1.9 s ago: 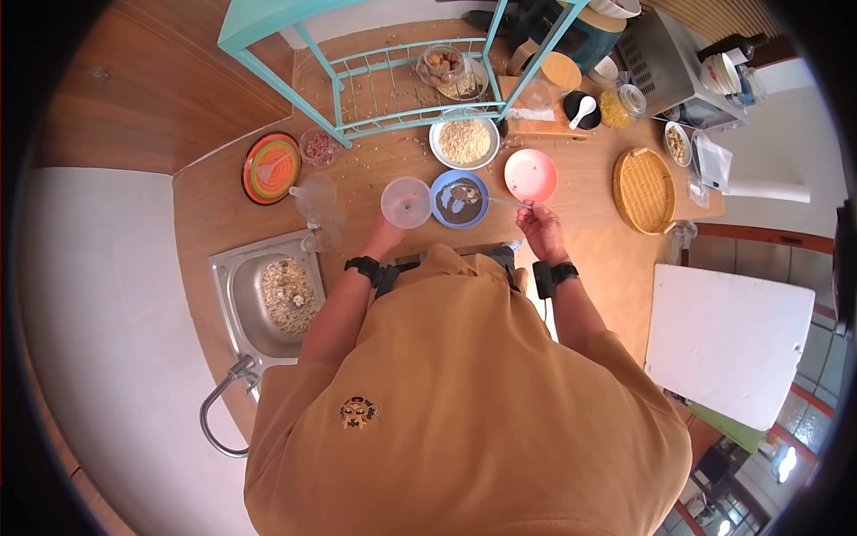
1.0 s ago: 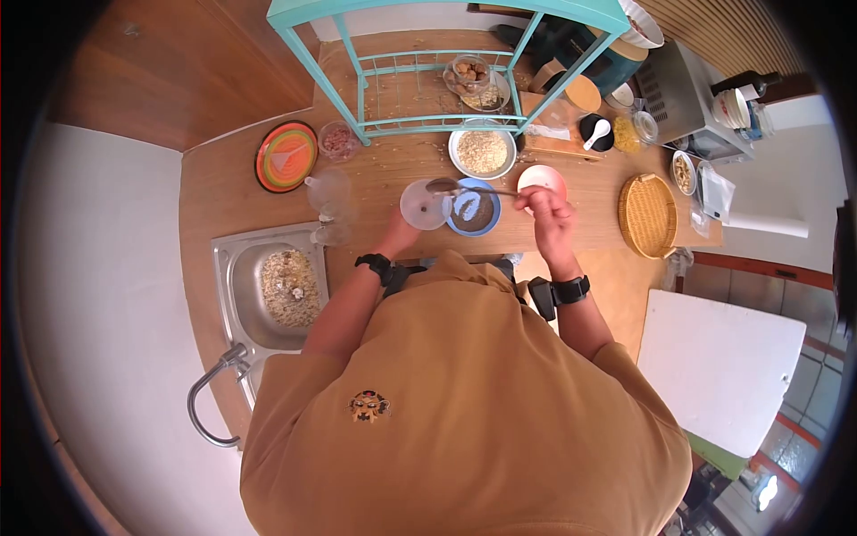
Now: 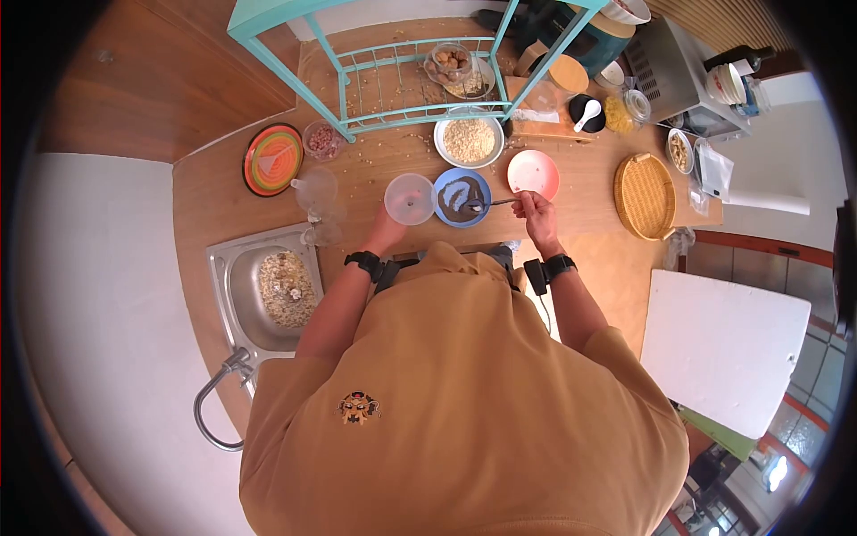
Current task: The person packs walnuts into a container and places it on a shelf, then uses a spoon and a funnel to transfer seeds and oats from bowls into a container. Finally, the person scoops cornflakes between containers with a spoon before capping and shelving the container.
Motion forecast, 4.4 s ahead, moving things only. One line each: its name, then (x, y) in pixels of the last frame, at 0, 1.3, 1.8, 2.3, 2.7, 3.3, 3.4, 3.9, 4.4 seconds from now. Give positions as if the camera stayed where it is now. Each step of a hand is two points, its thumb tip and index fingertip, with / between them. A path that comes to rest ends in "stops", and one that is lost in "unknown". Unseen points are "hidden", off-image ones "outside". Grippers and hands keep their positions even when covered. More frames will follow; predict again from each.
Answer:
metal spoon: (495, 204) (495, 182) (450, 189) (551, 191) (538, 187) stops
blue bowl: (461, 197) (461, 197) (461, 197) (461, 197) (461, 197) (464, 198) (469, 199) (494, 187) (455, 166)
right hand: (522, 194)/(513, 196) (556, 178)/(538, 178) (508, 201)/(494, 201) (581, 212)/(573, 207) (557, 213)/(549, 211) (483, 210)/(482, 216) (488, 215)/(484, 218) (504, 215)/(498, 216) (481, 195)/(475, 194)

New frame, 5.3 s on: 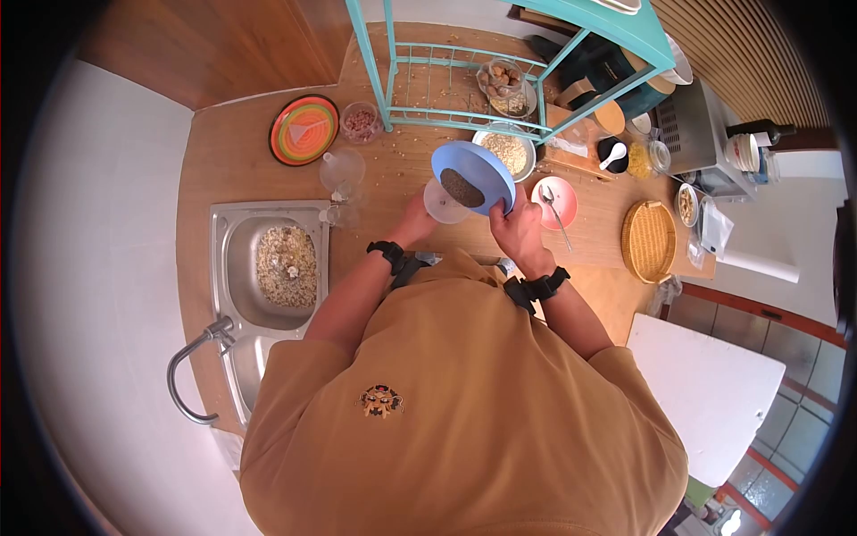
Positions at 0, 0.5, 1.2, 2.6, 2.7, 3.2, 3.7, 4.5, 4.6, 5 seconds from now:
small translucent funnel: (446, 202) (448, 202) (448, 198) (458, 195) (463, 197) (475, 198) (580, 211) (637, 201) (628, 198) (609, 205)
blue bowl: (473, 178) (464, 187) (524, 181) (504, 212) stops
left hand: (448, 208)/(449, 187) (453, 208)/(452, 186) (447, 210)/(448, 193) (447, 210)/(450, 196) (449, 215)/(452, 198) (448, 216)/(446, 197) (453, 214)/(439, 177) (446, 202)/(415, 183) (448, 208)/(416, 188) (455, 211)/(424, 181)
right hand: (500, 201)/(505, 193) (492, 207)/(497, 191) (532, 205)/(523, 207) (479, 199)/(482, 211) (483, 200)/(485, 213) (494, 203)/(490, 219) (588, 228)/(581, 235) (618, 207)/(618, 210) (609, 214)/(609, 216) (598, 224)/(599, 227)

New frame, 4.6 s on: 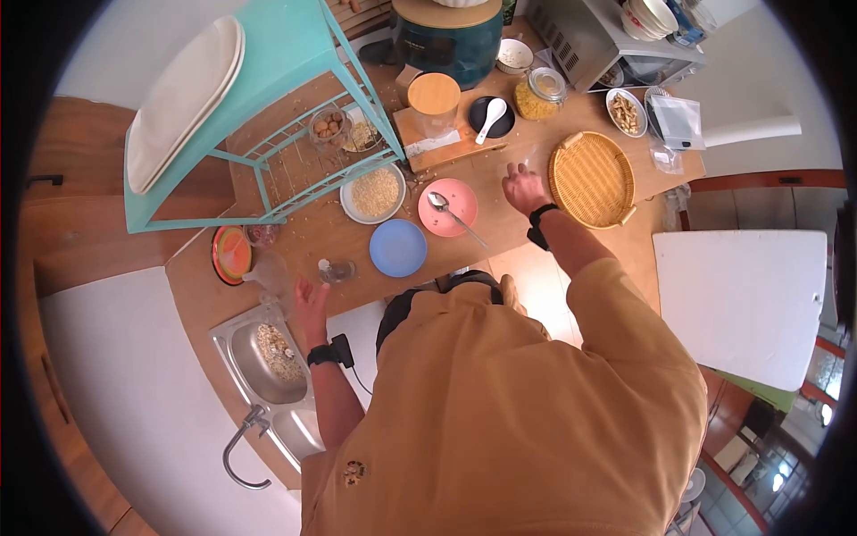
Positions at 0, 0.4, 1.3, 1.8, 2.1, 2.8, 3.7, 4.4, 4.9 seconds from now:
small translucent funnel: (522, 158) (506, 178) stops
left hand: (323, 285)/(300, 278) (334, 282)/(307, 266) (332, 276)/(316, 261) (318, 264)/(314, 257) (327, 277)/(315, 262) (328, 281)/(317, 269) (324, 282)/(319, 271) (318, 278)/(320, 272) (321, 280)/(328, 278)
right hand: (511, 187)/(514, 187) (502, 205)/(507, 207) (334, 282)/(327, 261) (337, 285)/(331, 268) (329, 285)/(328, 273) (325, 275)/(326, 271) (324, 270)/(331, 273) (325, 265)/(336, 271) (334, 270)/(338, 275)

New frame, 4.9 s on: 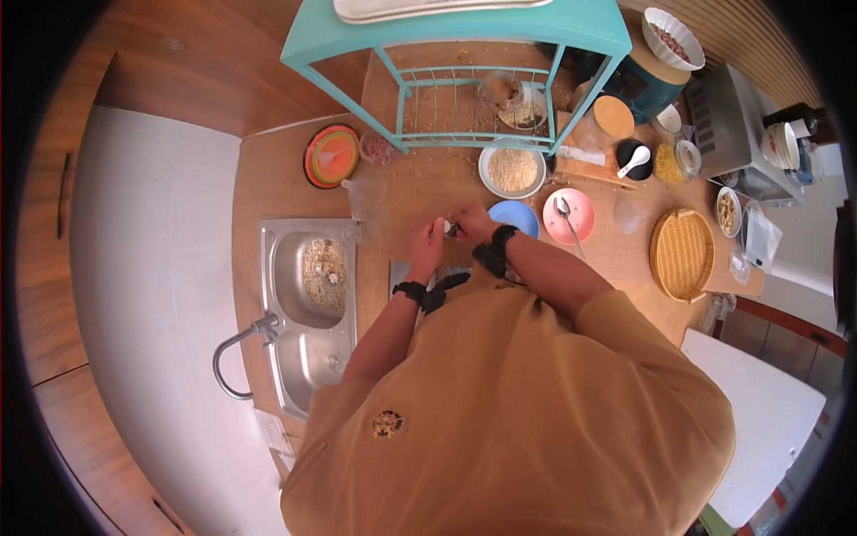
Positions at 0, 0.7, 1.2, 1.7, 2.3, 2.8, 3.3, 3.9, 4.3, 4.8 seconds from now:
small clear seed bottle with white cap: (450, 229) (449, 225) (421, 99) (400, 80) stops
small clear bottle: (368, 222) (368, 222) (368, 222) (368, 222) (368, 222) (368, 222) (368, 222) (368, 222) (365, 228) (386, 212)
left hand: (439, 222)/(442, 224) (451, 230)/(443, 216) (402, 273)/(394, 269) (410, 364)/(412, 365) (392, 345)/(394, 345) (386, 338)/(389, 338) unknown
right hand: (448, 220)/(450, 227) (451, 239)/(444, 217) (401, 123)/(412, 98) (387, 96)/(400, 77) (390, 98)/(405, 78) (391, 99)/(408, 77) (446, 155)/(449, 144) (553, 273)/(555, 272) (576, 281)/(577, 280) (538, 220)/(543, 219)

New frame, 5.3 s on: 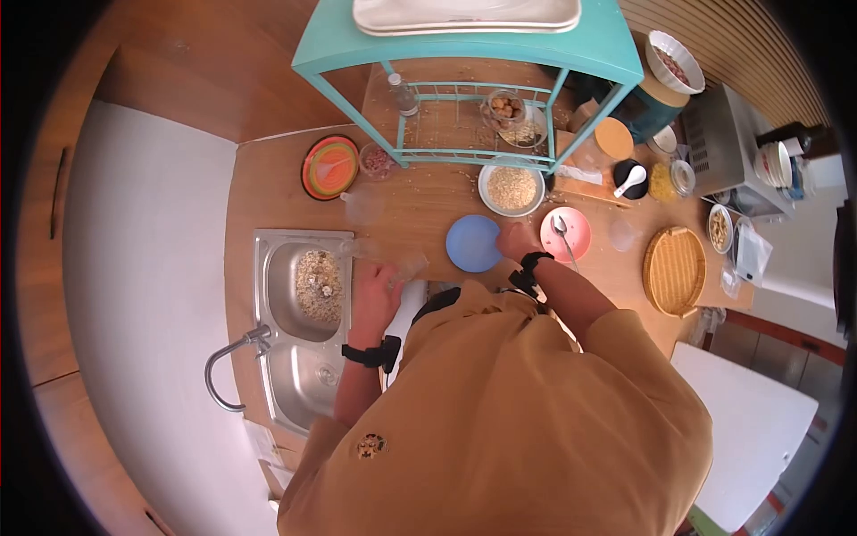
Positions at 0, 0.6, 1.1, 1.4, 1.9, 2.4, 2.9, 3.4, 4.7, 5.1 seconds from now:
blue bowl: (475, 243) (414, 202) stops
small clear bottle: (406, 271) (420, 275) (445, 248) (444, 243) (445, 243) (446, 244) (443, 244) (440, 237) stops
white bowl of oats: (512, 186) (512, 186) (511, 194) (514, 222) stops
large translucent funnel: (362, 205) (362, 205) (362, 205) (362, 205) (362, 205) (362, 205) (362, 205) (362, 205) (472, 225) (468, 214)
left hand: (400, 283)/(396, 269) (415, 287)/(412, 273) (442, 259)/(444, 245) (445, 254)/(449, 240) (449, 251)/(454, 233) (450, 250)/(449, 230) (448, 254)/(443, 228) (342, 203)/(331, 194) (446, 265)/(444, 250) (436, 260)/(417, 233)
right hand: (503, 235)/(505, 235) (472, 215)/(471, 232) (515, 232)/(513, 243) (526, 250)/(519, 258) (523, 253)/(519, 265) (524, 252)/(520, 263) (520, 250)/(518, 260) (530, 257)/(530, 265) (500, 227)/(482, 235) (485, 226)/(471, 225)

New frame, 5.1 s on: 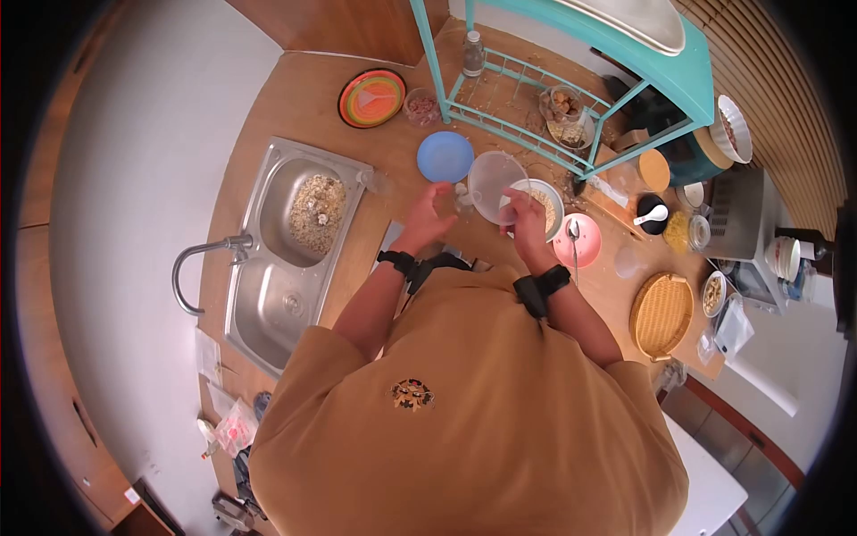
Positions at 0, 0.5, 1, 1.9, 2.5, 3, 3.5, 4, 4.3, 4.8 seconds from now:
metal spoon: (576, 251) (576, 251) (578, 257) (561, 241) (549, 222) (554, 234) (580, 234) (582, 225) (554, 212) (559, 203)
large translucent funnel: (497, 186) (483, 208) (480, 200) (481, 199) (482, 197) (481, 197) (484, 196) stops
left hand: (456, 217)/(445, 184) (492, 215)/(499, 210) (492, 196)/(492, 201) (491, 196)/(490, 203) (490, 199)/(490, 205) (491, 200)/(493, 198) (492, 197)/(488, 205) (491, 197)/(493, 201) (483, 200)/(486, 199) (482, 203)/(486, 199)
right hand: (517, 199)/(503, 194) (504, 208)/(495, 201) (584, 282)/(590, 291) (572, 268)/(571, 271) (567, 236)/(558, 234) (584, 250)/(573, 248) (613, 254)/(600, 252) (627, 251)/(614, 247) (610, 233)/(592, 230) (600, 246)/(586, 240)

